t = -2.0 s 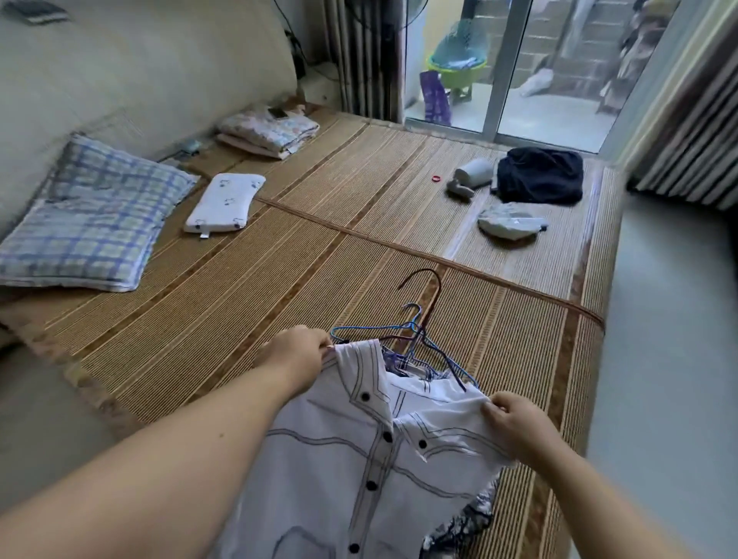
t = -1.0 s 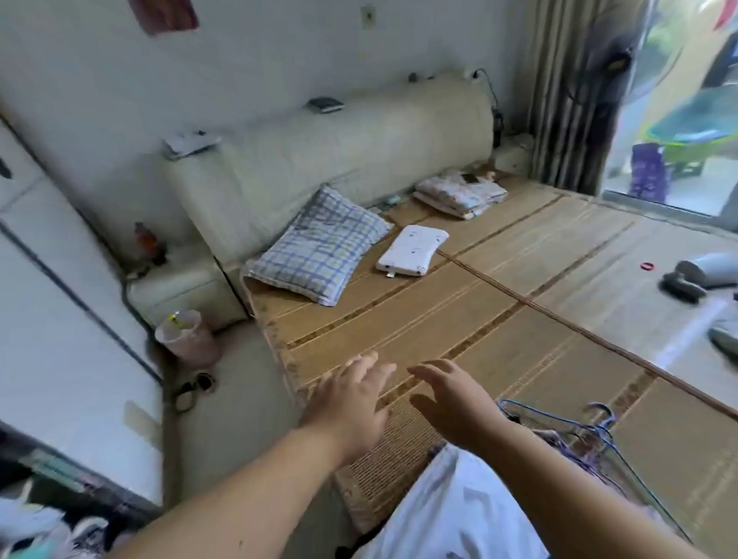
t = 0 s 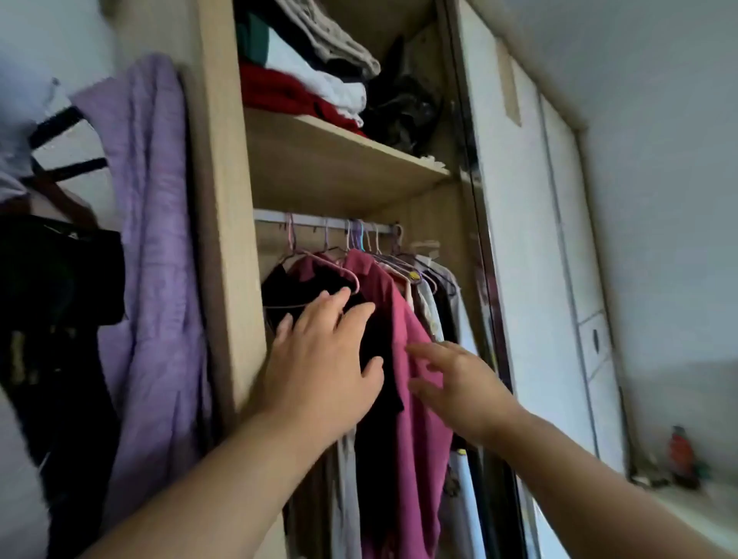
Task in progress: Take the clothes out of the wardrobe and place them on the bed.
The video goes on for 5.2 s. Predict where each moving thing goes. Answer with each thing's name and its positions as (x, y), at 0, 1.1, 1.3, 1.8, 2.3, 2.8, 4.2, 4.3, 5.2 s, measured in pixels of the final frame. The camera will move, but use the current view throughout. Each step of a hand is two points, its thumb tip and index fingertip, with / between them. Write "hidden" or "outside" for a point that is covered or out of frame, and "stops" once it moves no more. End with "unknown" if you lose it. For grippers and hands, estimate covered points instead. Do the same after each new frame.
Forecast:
taupe camisole on pink hanger: (325, 490) (305, 355) (316, 351) (416, 404) outside hidden hidden hidden hidden
left hand: (380, 352)/(372, 292) (253, 229)/(211, 145) (233, 229)/(209, 146) (346, 290)/(346, 228) (459, 444)/(466, 450) outside unknown
right hand: (407, 378)/(399, 338) (337, 261)/(328, 264) (350, 243)/(342, 248) (474, 269)/(465, 273) outside unknown

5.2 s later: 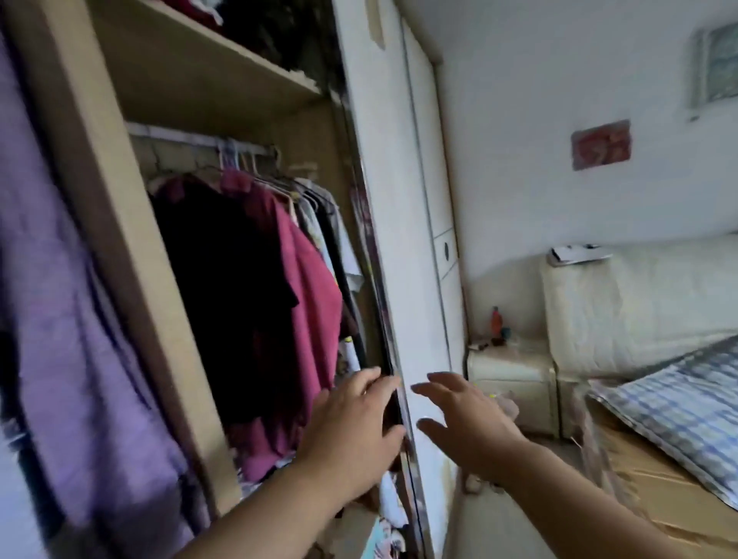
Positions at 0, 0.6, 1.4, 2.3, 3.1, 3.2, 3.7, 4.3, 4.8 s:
black top on purple hanger: (225, 305) (225, 305) (208, 276) (219, 248) (286, 275) (308, 283) (418, 390) outside hidden
left hand: (408, 415)/(404, 357) (180, 193)/(171, 141) (90, 131)/(28, 24) (92, 133)/(29, 36) (222, 194)/(206, 144) (239, 217)/(218, 173) (334, 299)/(332, 308) outside outside
right hand: (413, 415)/(404, 375) (249, 230)/(243, 199) (206, 195)/(194, 193) (224, 153)/(213, 154) (303, 180)/(290, 175) (329, 190)/(316, 183) (468, 290)/(457, 285) outside unknown

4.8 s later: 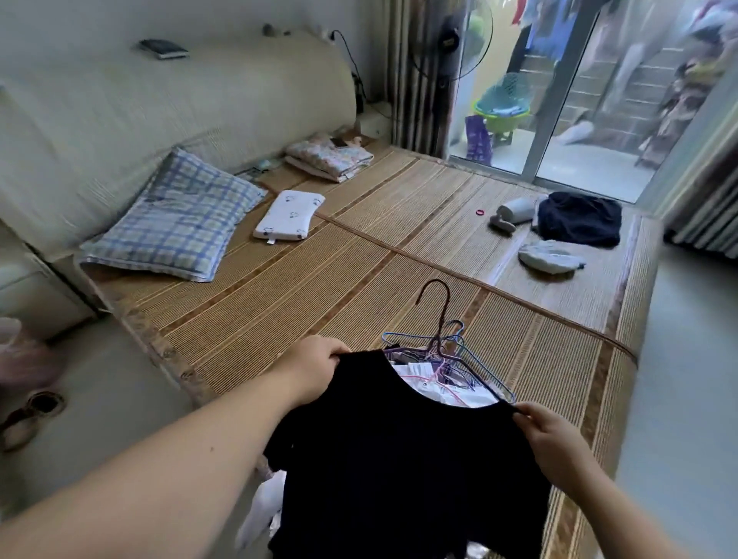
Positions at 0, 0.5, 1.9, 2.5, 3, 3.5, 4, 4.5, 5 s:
black top on purple hanger: (404, 478) (428, 435) hidden hidden hidden hidden hidden hidden hidden
left hand: (341, 354)/(355, 355) (387, 342)/(390, 331) unknown
right hand: (512, 418)/(502, 418) (498, 386)/(494, 386) unknown

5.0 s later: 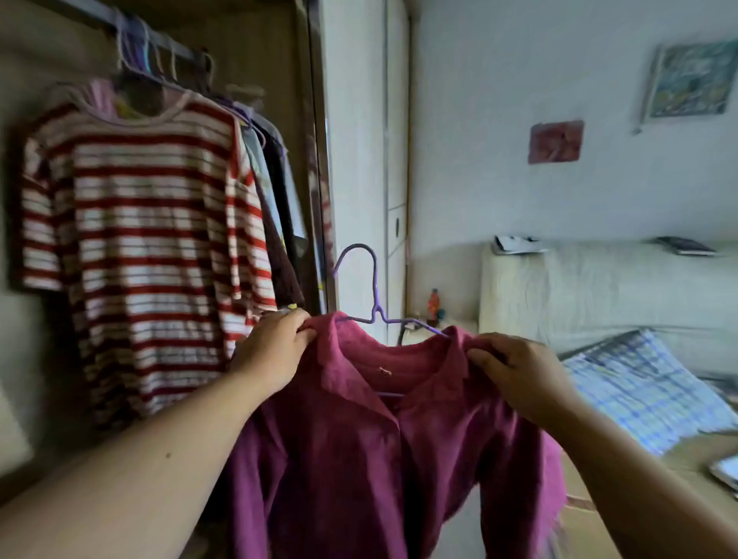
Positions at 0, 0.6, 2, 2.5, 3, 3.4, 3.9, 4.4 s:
magenta collared shirt on hanger: (392, 461) outside hidden hidden hidden hidden hidden hidden
red and white striped shirt on hanger: (150, 248) (150, 248) (150, 248) (150, 248) (150, 248) (150, 248) (150, 248) (196, 190)
left hand: (313, 327)/(310, 327) outside outside outside (292, 347)/(283, 250) (193, 166)/(174, 50) outside outside
right hand: (466, 353)/(461, 346) outside unknown

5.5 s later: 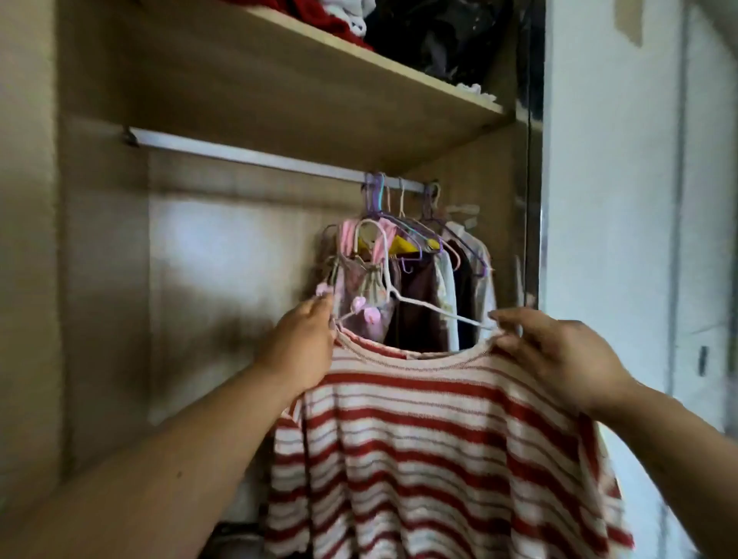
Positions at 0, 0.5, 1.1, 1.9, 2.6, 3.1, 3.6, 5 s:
red and white striped shirt on hanger: (432, 461) outside hidden hidden hidden hidden hidden hidden
white collared blouse on purple hanger: (479, 277) (479, 277) (479, 277) (479, 277) (479, 277) (479, 277) (479, 277) (456, 291)
left hand: (328, 330)/(329, 299) outside unknown
right hand: (491, 336)/(481, 313) outside unknown

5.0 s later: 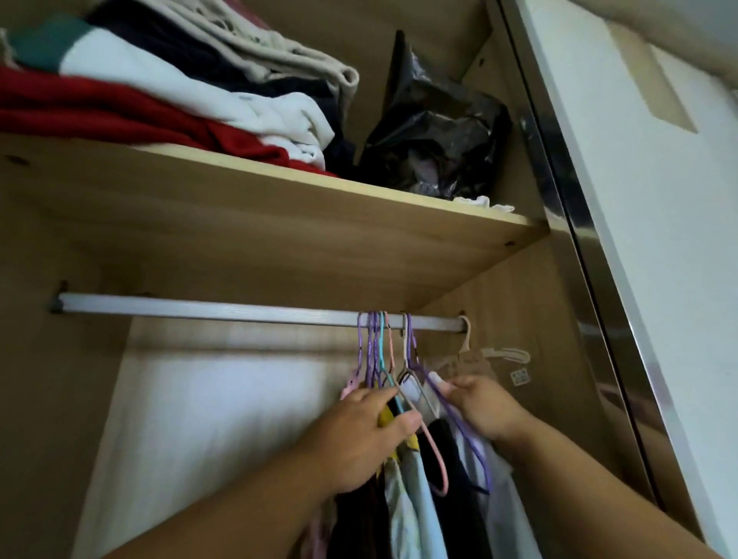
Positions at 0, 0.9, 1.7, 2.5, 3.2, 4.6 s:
bunch of hanging clothes with pink floral dress: (398, 490) (118, 533) (68, 549) outside hidden hidden
white collared blouse on purple hanger: (502, 501) (237, 503) (246, 494) outside hidden hidden
left hand: (420, 414)/(399, 380) (159, 435)/(162, 410) (97, 465)/(139, 421) outside/(321, 533) unknown
right hand: (436, 379)/(435, 405) (194, 389)/(201, 414) (261, 356)/(258, 356) unknown

